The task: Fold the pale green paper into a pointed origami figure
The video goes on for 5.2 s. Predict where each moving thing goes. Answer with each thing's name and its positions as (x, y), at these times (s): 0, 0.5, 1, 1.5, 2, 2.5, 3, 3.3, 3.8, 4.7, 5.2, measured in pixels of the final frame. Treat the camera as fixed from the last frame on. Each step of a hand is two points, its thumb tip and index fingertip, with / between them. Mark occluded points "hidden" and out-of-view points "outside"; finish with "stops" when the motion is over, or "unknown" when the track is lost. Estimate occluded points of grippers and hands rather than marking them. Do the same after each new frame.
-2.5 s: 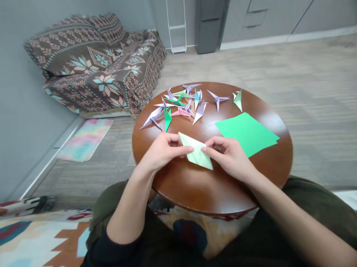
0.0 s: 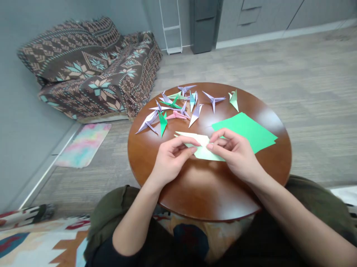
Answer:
right hand: (205, 145)/(212, 145) (202, 153)/(203, 144) (200, 153)/(203, 149) (201, 155)/(200, 153) (203, 148)/(210, 153) (204, 148)/(211, 153) (204, 147)/(207, 147) (204, 147)/(210, 152) (204, 146)/(213, 151) (204, 148)/(211, 150) (206, 146)/(213, 151)

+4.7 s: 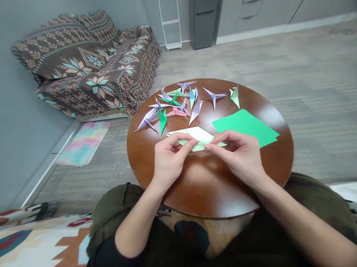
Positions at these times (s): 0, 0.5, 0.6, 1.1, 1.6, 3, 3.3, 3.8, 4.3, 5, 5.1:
pale green diamond-folded paper: (198, 138) (200, 139) (201, 137) (199, 135) (200, 136) (197, 138) (193, 134) (193, 133) (195, 137) (185, 129) (188, 128)
left hand: (198, 141)/(194, 142) (200, 143)/(195, 145) (201, 142)/(194, 142) (199, 139)/(194, 141) (199, 141)/(195, 146) (206, 148)/(206, 137) (195, 137)/(195, 132) (198, 141)/(194, 138) (198, 141)/(195, 142) (193, 135)/(173, 120) (196, 135)/(167, 113)
right hand: (204, 146)/(211, 148) (207, 144)/(214, 149) (208, 142)/(215, 147) (207, 143)/(212, 146) (207, 142)/(213, 147) (205, 143)/(220, 144) (207, 141)/(212, 139) (205, 146)/(205, 146) (206, 144)/(207, 151) (206, 145)/(202, 157) (203, 149)/(198, 158)

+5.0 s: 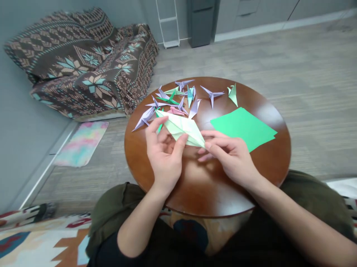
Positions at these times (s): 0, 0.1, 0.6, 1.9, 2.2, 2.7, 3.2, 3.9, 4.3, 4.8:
pale green diamond-folded paper: (181, 128) (185, 127) (184, 131) (188, 134) (188, 134) (186, 133) (185, 134) (194, 140) (197, 140) (202, 146)
left hand: (190, 135)/(170, 119) (192, 135)/(163, 112) (196, 140)/(191, 136) (196, 139)/(186, 143) (198, 139)/(187, 143) (196, 138)/(185, 142) (195, 137)/(184, 143) (204, 147)/(186, 133) (204, 150)/(198, 143) (205, 156)/(199, 153)
right hand: (203, 145)/(199, 156) (200, 148)/(195, 157) (199, 149)/(199, 155) (204, 143)/(206, 147) (204, 143)/(206, 149) (205, 141)/(206, 145) (203, 143)/(203, 147) (200, 144)/(203, 144) (200, 148)/(206, 150) (215, 132)/(214, 127)

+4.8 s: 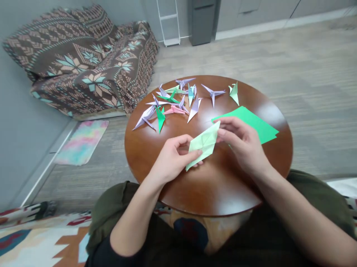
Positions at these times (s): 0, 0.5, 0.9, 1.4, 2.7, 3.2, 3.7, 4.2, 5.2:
pale green diamond-folded paper: (204, 145) (201, 147) (204, 152) (203, 151) (204, 153) (203, 156) (204, 161) (204, 165) (203, 165)
left hand: (206, 155)/(200, 152) (196, 140)/(187, 133) (202, 144)/(196, 140) (203, 143)/(196, 153) (204, 142)/(193, 142) (207, 144)/(198, 146) (211, 149)/(203, 148) (208, 148)/(203, 150) (206, 145)/(200, 148)
right hand: (217, 131)/(216, 126) (206, 147)/(214, 155) (200, 153)/(208, 157) (199, 153)/(204, 157) (201, 144)/(207, 139) (200, 147)/(202, 151) (202, 153)/(207, 157) (202, 154)/(203, 160) (201, 155)/(204, 161)

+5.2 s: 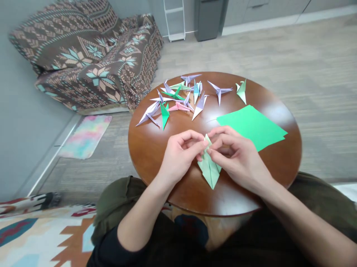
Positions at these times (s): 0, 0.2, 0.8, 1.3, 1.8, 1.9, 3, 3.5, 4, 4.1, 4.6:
pale green diamond-folded paper: (209, 164) (208, 164) (213, 153) (209, 148) (206, 145) (207, 145) (206, 150) (206, 151) (203, 156) (203, 155) (208, 147)
left hand: (213, 143)/(206, 146) (204, 134)/(201, 133) (213, 144)/(205, 145) (210, 141)/(202, 144) (209, 137)/(201, 144) (209, 137)/(202, 144) (205, 146)/(202, 148) (193, 143)/(191, 145) (196, 156)/(194, 158) (190, 154)/(190, 156) (176, 138)/(182, 135)
right hand: (207, 153)/(210, 159) (207, 153)/(210, 158) (205, 146)/(207, 154) (206, 144)/(210, 150) (207, 143)/(211, 150) (207, 143)/(211, 149) (209, 146)/(210, 151) (210, 148)/(212, 155) (208, 153)/(211, 160) (210, 152)/(212, 159) (212, 144)/(216, 150)

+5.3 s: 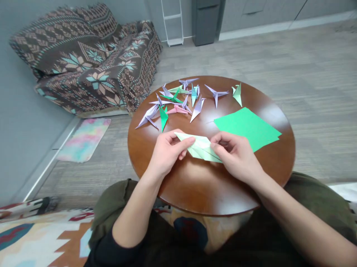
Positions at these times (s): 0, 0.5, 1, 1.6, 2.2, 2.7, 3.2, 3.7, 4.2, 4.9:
pale green diamond-folded paper: (201, 148) (203, 148) (204, 148) (199, 148) (199, 148) (199, 141) (202, 138) (196, 140) (202, 138) (202, 141)
left hand: (199, 139)/(189, 145) (190, 138)/(185, 140) (196, 141)/(192, 143) (202, 145)/(195, 151) (200, 145)/(192, 150) (200, 142)/(196, 144) (196, 134)/(198, 132) (195, 136)/(200, 132) (200, 138)/(205, 135) (204, 141)/(202, 134)
right hand: (208, 146)/(210, 150) (201, 153)/(202, 157) (200, 154)/(201, 158) (206, 147)/(206, 153) (203, 151)/(204, 156) (204, 153)/(206, 159) (212, 145)/(208, 147) (203, 150)/(199, 152) (208, 144)/(208, 147) (205, 146)/(208, 148)

